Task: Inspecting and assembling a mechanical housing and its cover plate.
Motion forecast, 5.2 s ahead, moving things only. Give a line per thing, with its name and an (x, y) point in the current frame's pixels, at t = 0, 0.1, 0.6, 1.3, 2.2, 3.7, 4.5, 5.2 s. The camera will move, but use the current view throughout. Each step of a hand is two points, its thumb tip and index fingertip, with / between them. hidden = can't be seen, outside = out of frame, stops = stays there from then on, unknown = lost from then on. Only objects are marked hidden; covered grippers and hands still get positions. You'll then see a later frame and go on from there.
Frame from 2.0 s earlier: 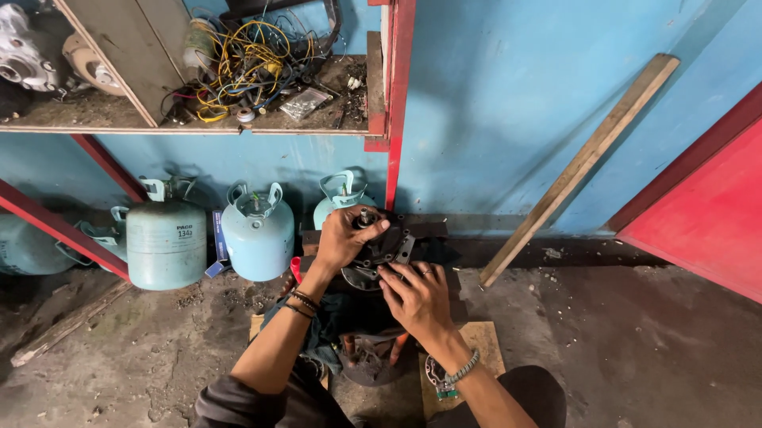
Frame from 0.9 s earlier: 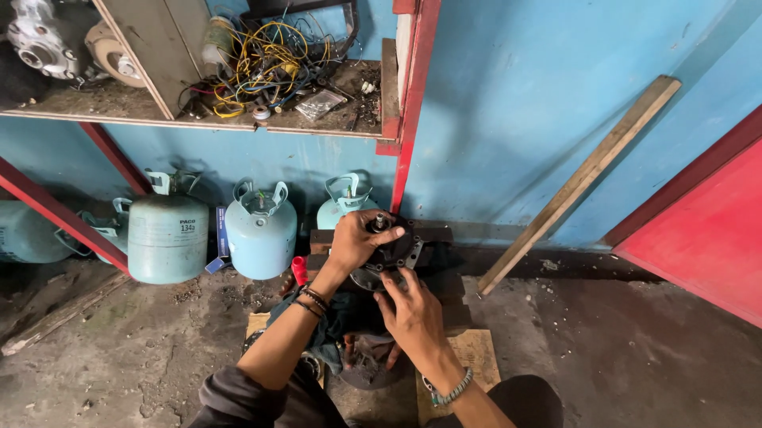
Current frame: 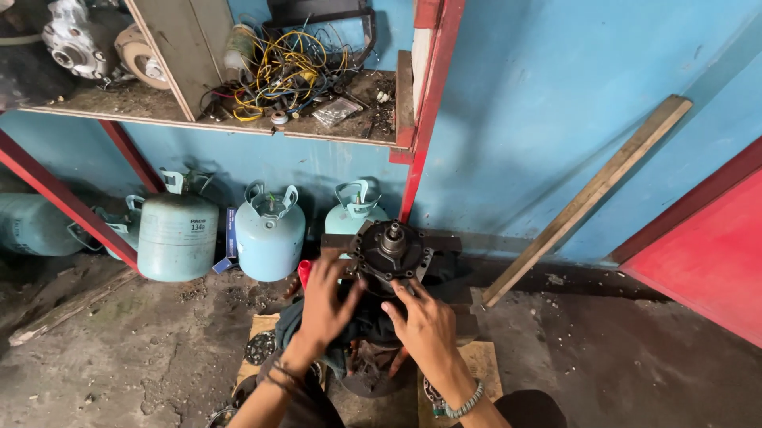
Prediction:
left hand: (368, 285)/(358, 259) (375, 302)/(375, 273) (379, 303)/(382, 272) (379, 294)/(381, 270) (377, 295)/(381, 273) (382, 289)/(384, 270) (384, 279)/(380, 273) (374, 286)/(382, 278)
right hand: (384, 301)/(396, 282) (383, 298)/(397, 281) (388, 298)/(399, 280) (388, 296)/(399, 279) (401, 298)/(409, 289) (390, 227)/(404, 226) stops

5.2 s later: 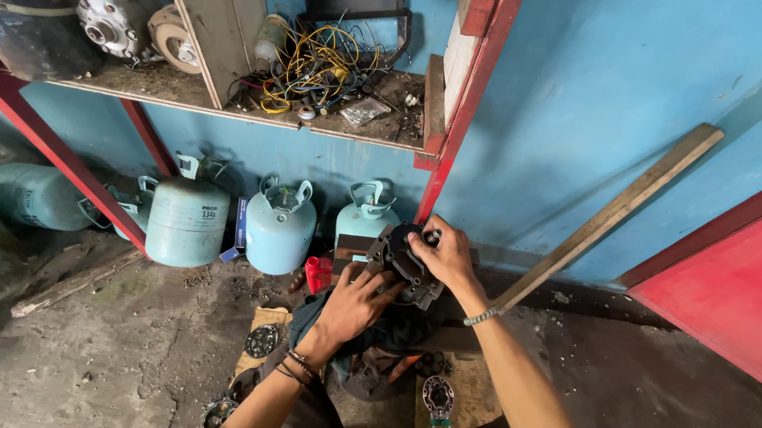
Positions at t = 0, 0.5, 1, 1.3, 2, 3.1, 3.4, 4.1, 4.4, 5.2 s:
left hand: (392, 294)/(400, 286) (394, 292)/(394, 278) (385, 287)/(386, 276) (385, 293)/(388, 274) (382, 298)/(380, 274) (380, 295)/(373, 269) (372, 295)/(368, 269) (382, 282)/(382, 263) (384, 279)/(379, 268) (385, 268)/(373, 264)

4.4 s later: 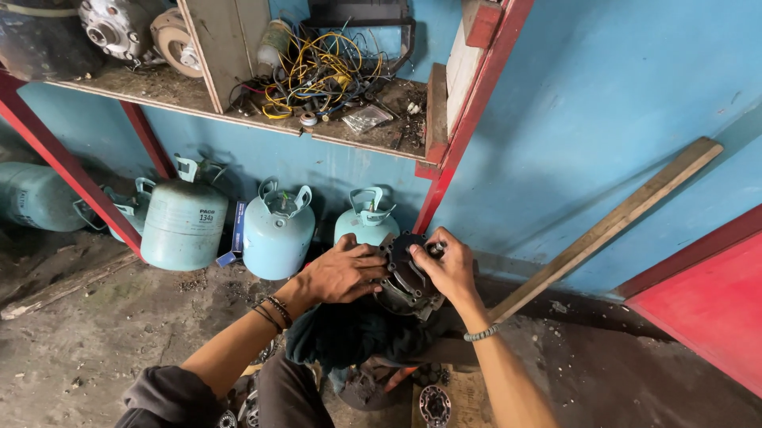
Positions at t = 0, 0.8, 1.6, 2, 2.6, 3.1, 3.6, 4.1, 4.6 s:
left hand: (384, 287)/(379, 276) (385, 277)/(373, 272) (391, 281)/(381, 272) (392, 278)/(378, 271) (380, 263)/(385, 238) (381, 256)/(387, 236) (379, 261)/(393, 239) (382, 258)/(394, 247) (376, 267)/(386, 248)

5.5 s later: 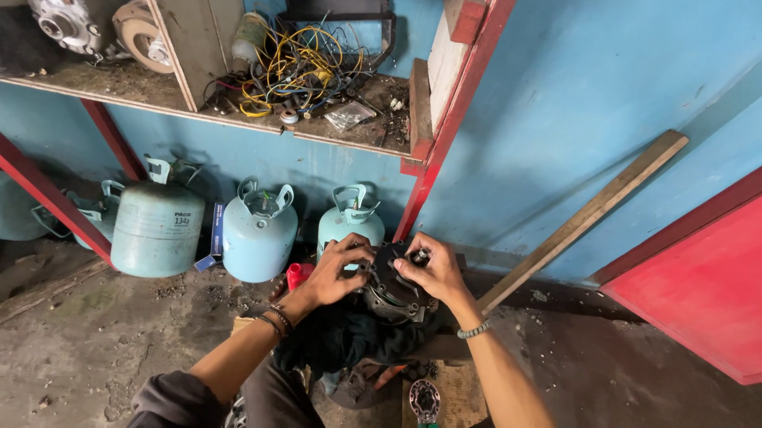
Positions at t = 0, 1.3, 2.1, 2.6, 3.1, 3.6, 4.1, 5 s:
dark round cover plate with shaft: (398, 269) (399, 267) (400, 268) (397, 267) (397, 268) (402, 265) (406, 263) (462, 255)
grey metal compressor housing: (395, 301) (396, 299) (397, 299) (395, 298) (395, 300) (398, 297) (399, 296) (404, 283)
left hand: (368, 278)/(373, 268) (369, 275)/(378, 259) (371, 274)/(378, 257) (372, 275)/(376, 257) (371, 277)/(382, 252) (373, 273)/(373, 262) (373, 270)/(383, 255) (376, 273)/(389, 254)
right hand: (395, 265)/(406, 260) (398, 263)/(408, 257) (396, 264)/(406, 258) (394, 267)/(404, 259) (393, 266)/(405, 259) (399, 263)/(409, 257) (404, 258)/(413, 256) (461, 230)/(462, 237)

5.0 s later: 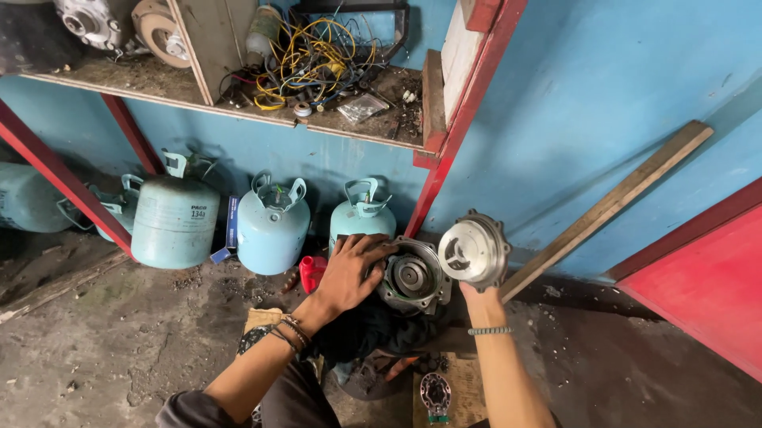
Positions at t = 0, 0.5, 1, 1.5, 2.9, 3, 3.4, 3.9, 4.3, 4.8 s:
dark round cover plate with shaft: (472, 251) (504, 272) (478, 284) (466, 275) stops
thin green O-ring seal: (412, 275) (412, 275) (412, 275) (412, 275) hidden hidden (407, 255) (411, 253) (410, 266) (406, 278)
left hand: (384, 268)/(398, 249) (384, 269)/(395, 249) (381, 267)/(393, 246) (380, 271)/(392, 248) (381, 254)/(382, 248) (385, 249)/(383, 247) (382, 242)/(379, 242) (377, 245)/(379, 242) (376, 252)/(383, 251) (379, 275)/(379, 273)
right hand: (471, 225)/(472, 232) (503, 248)/(498, 250) (475, 265)/(490, 271) (450, 273)/(466, 278) (397, 258)/(391, 243) (396, 252)/(390, 243) (414, 237)/(414, 231) (435, 238)/(432, 233) (438, 263)/(438, 259) (430, 292)/(429, 289)

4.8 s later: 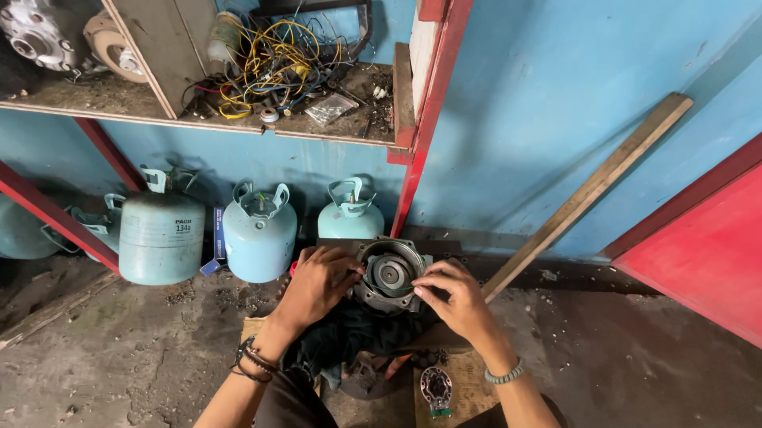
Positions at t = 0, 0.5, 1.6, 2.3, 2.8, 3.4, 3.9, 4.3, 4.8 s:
thin green O-ring seal: (387, 278) (390, 282) (436, 274) (382, 272) (387, 271) stops
left hand: (360, 277)/(361, 275) (365, 290)/(367, 277) (364, 291)/(361, 286) (352, 264)/(364, 263) (356, 264)/(351, 254) (358, 265)/(356, 250) (359, 273)/(358, 264) stops
right hand: (415, 289)/(414, 286) (419, 286)/(417, 283) (461, 270)/(461, 269) (410, 291)/(403, 287) (413, 305)/(411, 298) (420, 289)/(422, 280) (419, 295)/(419, 288) (420, 290)/(417, 281) (417, 286)/(419, 275)

